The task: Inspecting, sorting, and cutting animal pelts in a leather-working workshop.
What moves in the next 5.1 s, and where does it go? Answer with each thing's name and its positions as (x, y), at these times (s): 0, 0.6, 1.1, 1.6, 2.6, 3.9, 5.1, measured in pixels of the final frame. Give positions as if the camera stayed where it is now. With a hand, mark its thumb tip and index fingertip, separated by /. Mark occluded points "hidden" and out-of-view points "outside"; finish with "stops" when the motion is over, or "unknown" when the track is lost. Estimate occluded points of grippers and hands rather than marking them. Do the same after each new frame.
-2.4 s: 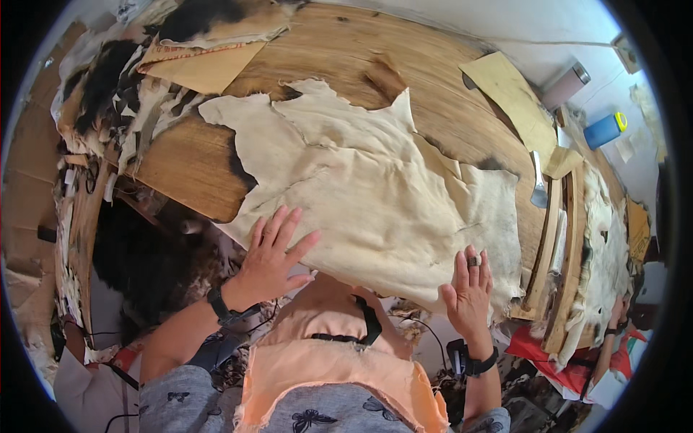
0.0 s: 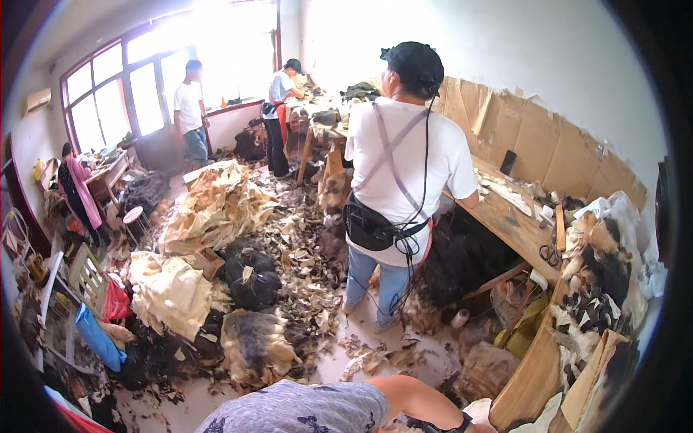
large cream-colored animal pelt: (514, 427) (514, 427) (514, 427) (514, 427) outside outside outside

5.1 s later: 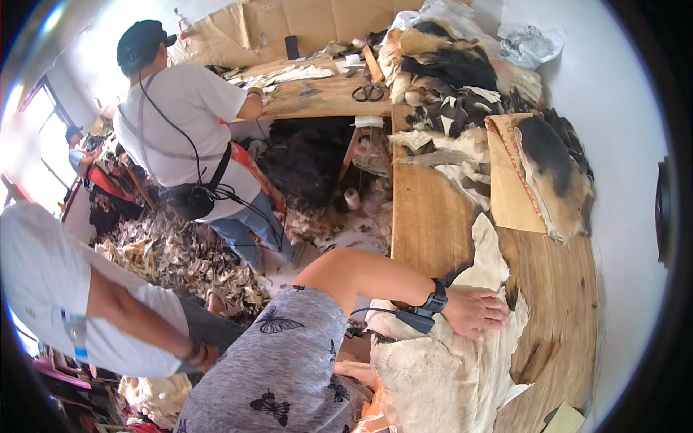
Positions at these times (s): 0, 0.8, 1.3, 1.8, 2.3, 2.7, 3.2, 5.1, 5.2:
large cream-colored animal pelt: (444, 390) (433, 389) (444, 425) outside outside outside outside (411, 364) (411, 364)
left hand: (478, 341)/(502, 326) (470, 331)/(497, 317) (468, 314)/(492, 304) (471, 316)/(500, 305) (472, 315)/(500, 304) (469, 315)/(499, 305) (473, 317)/(501, 313) (229, 214)/(215, 209) (222, 222)/(211, 213)

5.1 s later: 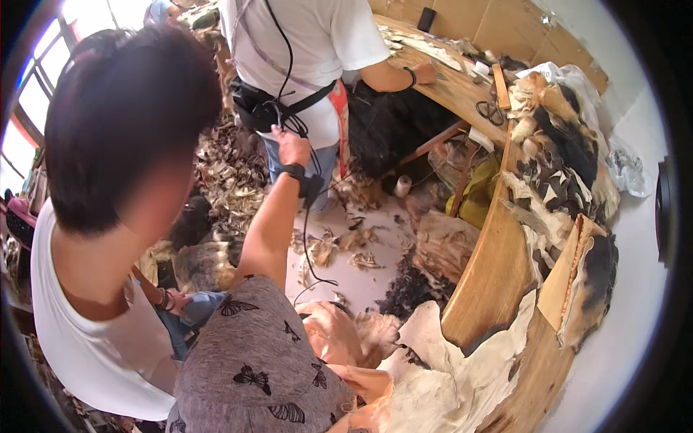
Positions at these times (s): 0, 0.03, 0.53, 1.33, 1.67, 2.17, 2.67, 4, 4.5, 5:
large cream-colored animal pelt: (439, 406) (439, 406) (439, 406) (439, 406) (439, 406) (428, 415) (421, 415) (421, 424) stops
left hand: (298, 144)/(285, 131) (284, 147)/(277, 132) (276, 138)/(263, 124) (311, 146)/(315, 140) (471, 256)/(486, 262) (453, 402)/(477, 390) (448, 404)/(475, 392) (448, 406)/(472, 392) (448, 403)/(471, 392) (442, 395)/(468, 382)

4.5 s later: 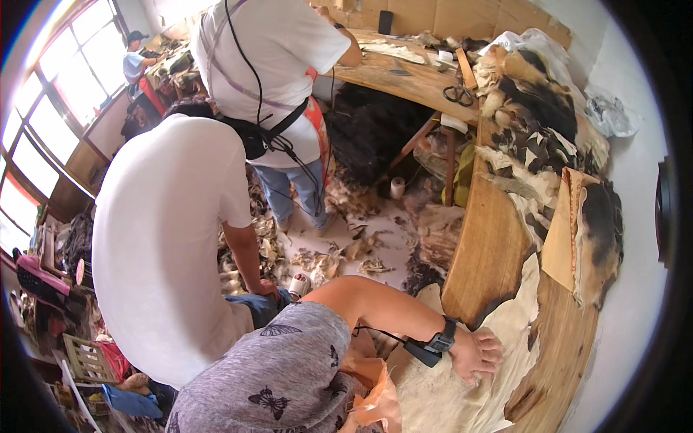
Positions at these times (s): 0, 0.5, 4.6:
left hand: (470, 386)/(493, 371) (463, 379)/(489, 362) (459, 378)/(490, 365)

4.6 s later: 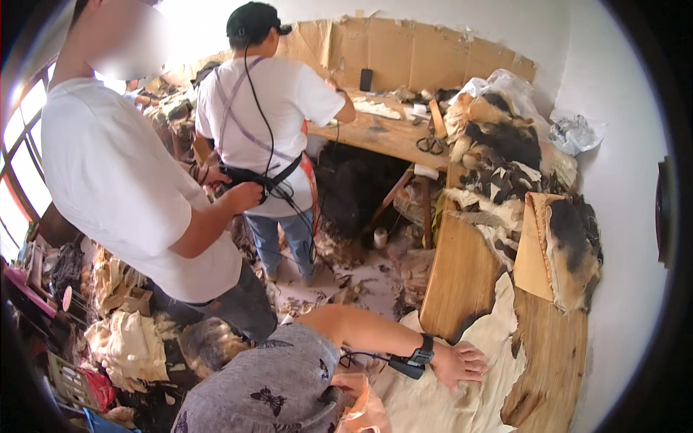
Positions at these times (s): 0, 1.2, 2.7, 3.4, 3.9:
large cream-colored animal pelt: (439, 411) (441, 421) (426, 421) outside outside
left hand: (450, 394)/(479, 378) (453, 397)/(482, 381) (479, 352)/(502, 338) (485, 334)/(506, 334) (484, 334)/(506, 335)

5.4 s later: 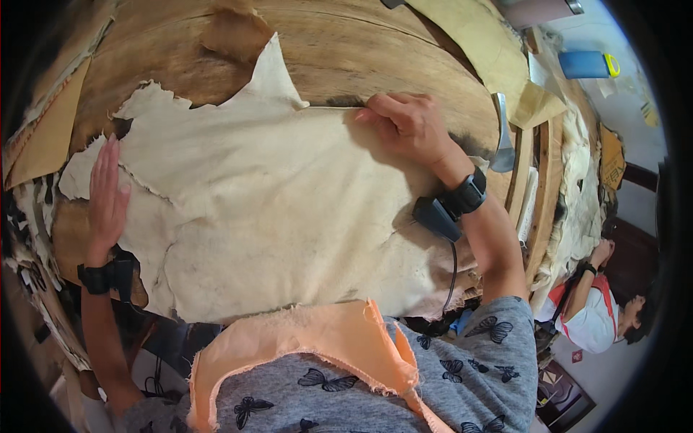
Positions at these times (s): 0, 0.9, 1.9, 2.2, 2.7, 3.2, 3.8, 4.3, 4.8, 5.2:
large cream-colored animal pelt: (276, 206) (246, 217) (236, 218) (233, 218) (228, 222) (231, 224) (234, 221) (222, 223) (233, 231) (243, 217)
left hand: (126, 184)/(116, 143) (135, 167)/(117, 130) (142, 177)/(108, 147) (148, 180)/(112, 148) (144, 185)/(109, 153) (143, 182)/(108, 151) (144, 179)/(111, 151) (144, 183)/(110, 150) (142, 183)/(109, 152) (128, 156)/(105, 132)
right hand: (377, 115)/(375, 117) (372, 92)/(389, 97) (147, 102)/(165, 75) (159, 75)/(176, 61) (179, 51)/(197, 40) (177, 42)/(208, 26) (196, 90)/(215, 73) (203, 70)/(219, 65) (207, 71)/(221, 65) (170, 132)/(188, 130)

